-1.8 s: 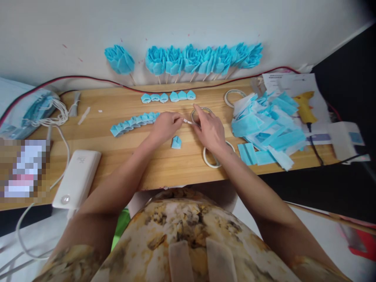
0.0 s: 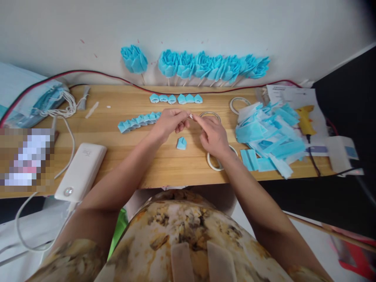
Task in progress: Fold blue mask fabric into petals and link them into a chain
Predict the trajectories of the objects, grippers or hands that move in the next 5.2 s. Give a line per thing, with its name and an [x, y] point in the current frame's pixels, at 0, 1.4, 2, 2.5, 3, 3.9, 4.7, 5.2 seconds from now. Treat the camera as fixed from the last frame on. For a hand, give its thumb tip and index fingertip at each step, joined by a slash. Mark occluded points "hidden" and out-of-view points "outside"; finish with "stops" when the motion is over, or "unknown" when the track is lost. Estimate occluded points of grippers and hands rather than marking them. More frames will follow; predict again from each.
small piece of white tape: [191, 116] hidden hidden [205, 133] [206, 139] [212, 132] [202, 131] hidden
left hand: [190, 112]/[189, 122] [193, 124]/[193, 127] [191, 125]/[191, 128] [209, 132]/[207, 136] [210, 140]/[211, 133] [210, 141]/[214, 129] [202, 129]/[198, 131] [106, 102]/[101, 110]
right hand: [203, 133]/[190, 115] [201, 148]/[203, 151] [211, 173]/[207, 154] [217, 138]/[211, 131] [209, 139]/[204, 139] [212, 134]/[211, 137] [217, 132]/[211, 134] [236, 149]/[229, 151]

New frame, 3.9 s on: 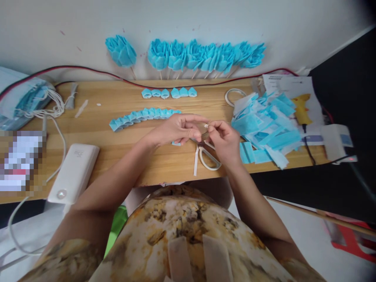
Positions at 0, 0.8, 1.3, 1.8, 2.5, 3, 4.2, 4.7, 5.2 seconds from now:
white tape backing strip: [82, 108] [82, 108] [82, 108] [82, 108] [94, 115] [100, 116] stops
bundle of grey wire strips: [71, 97] [71, 97] hidden hidden hidden [67, 88] [74, 93] [76, 97] [76, 97]
small piece of white tape: [206, 126] [196, 125] hidden hidden hidden hidden hidden hidden hidden
left hand: [204, 135]/[209, 122] [196, 123]/[192, 125] [95, 99]/[89, 108] [79, 103]/[81, 100] [99, 107]/[106, 105] [67, 92]/[67, 88] [82, 106]/[80, 102] [97, 105]/[95, 109] [162, 132]/[166, 135]
right hand: [206, 128]/[206, 131] [211, 126]/[206, 128] [231, 142]/[225, 144] unknown

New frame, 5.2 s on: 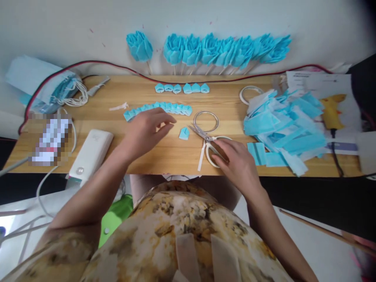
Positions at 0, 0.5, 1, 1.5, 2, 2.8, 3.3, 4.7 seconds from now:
white-handled scissors: [212, 145] [222, 138] [225, 137] stops
thin roll of double-sided tape: [206, 121] [206, 121] [207, 121] [207, 121] [208, 116] [225, 131] [256, 133] [212, 135]
left hand: [171, 124]/[174, 127] [182, 127]/[184, 133] [199, 128]/[199, 131] [200, 126]/[198, 131] [196, 125]/[196, 131] [201, 160]/[199, 165] [203, 156]/[196, 158] [203, 141]/[199, 140]
right hand: [215, 153]/[213, 141] [222, 144]/[223, 133] [224, 144]/[227, 133] [212, 130]/[206, 132] [208, 127]/[206, 129] [228, 138]/[236, 147] [246, 143]/[247, 148] [210, 137]/[212, 146]

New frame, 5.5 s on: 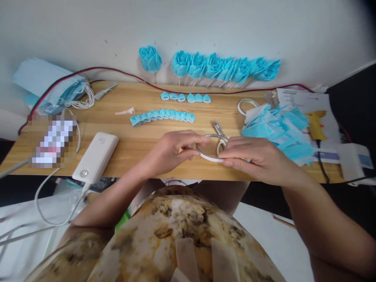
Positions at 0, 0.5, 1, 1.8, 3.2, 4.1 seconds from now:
thin roll of double-sided tape: [211, 148] [210, 144] [223, 111] stops
left hand: [198, 151]/[211, 145] [204, 150]/[205, 153] [199, 121]/[206, 103] [197, 125]/[201, 126] [212, 119]/[215, 119] [189, 134]/[187, 135]
right hand: [221, 161]/[217, 165] [215, 155]/[209, 156] [229, 119]/[219, 117] [220, 128]/[218, 130] [222, 124]/[222, 127] [207, 133]/[199, 136]

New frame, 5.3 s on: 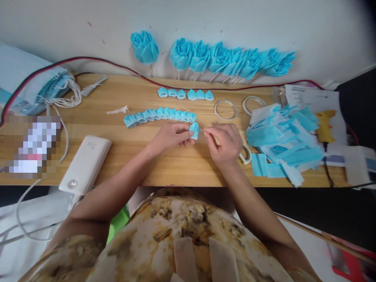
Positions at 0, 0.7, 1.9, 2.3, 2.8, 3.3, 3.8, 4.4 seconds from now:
folded blue fabric petal: [194, 131] [196, 132] [198, 131] [199, 137] [194, 125] stops
left hand: [194, 134]/[192, 138] [198, 135]/[195, 141] [199, 133]/[196, 140] [197, 138]/[194, 141] [193, 126]/[190, 134] [191, 126]/[191, 135] [192, 125]/[191, 133] [193, 128]/[193, 130]
right hand: [206, 132]/[200, 131] [205, 134]/[198, 132] [203, 133]/[203, 119] [201, 134]/[201, 118] [229, 127]/[225, 125] [224, 127]/[221, 129] [210, 136]/[206, 140] [205, 132]/[198, 137]

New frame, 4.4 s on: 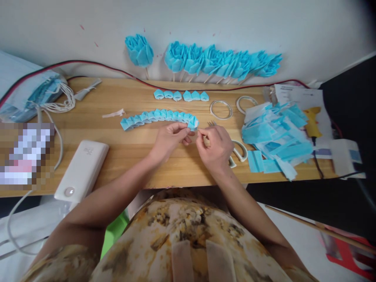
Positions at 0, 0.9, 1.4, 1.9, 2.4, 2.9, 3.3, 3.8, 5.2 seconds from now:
folded blue fabric petal: [193, 124] [194, 123] [200, 129] [197, 134] [196, 134] [198, 135] [195, 131] [197, 136] [193, 134]
left hand: [191, 129]/[191, 131] [193, 129]/[191, 135] [200, 137]/[194, 138] [194, 138]/[189, 142] [194, 136]/[191, 140] [195, 137]/[191, 141] [194, 130]/[188, 138] [195, 136]/[190, 141] [197, 135]/[188, 140]
right hand: [203, 132]/[197, 137] [212, 127]/[212, 123] [197, 134]/[200, 119] [196, 134]/[193, 120] [196, 128]/[192, 119] [201, 124]/[195, 121] [196, 133]/[193, 121] [195, 133]/[192, 124] [196, 132]/[189, 129]

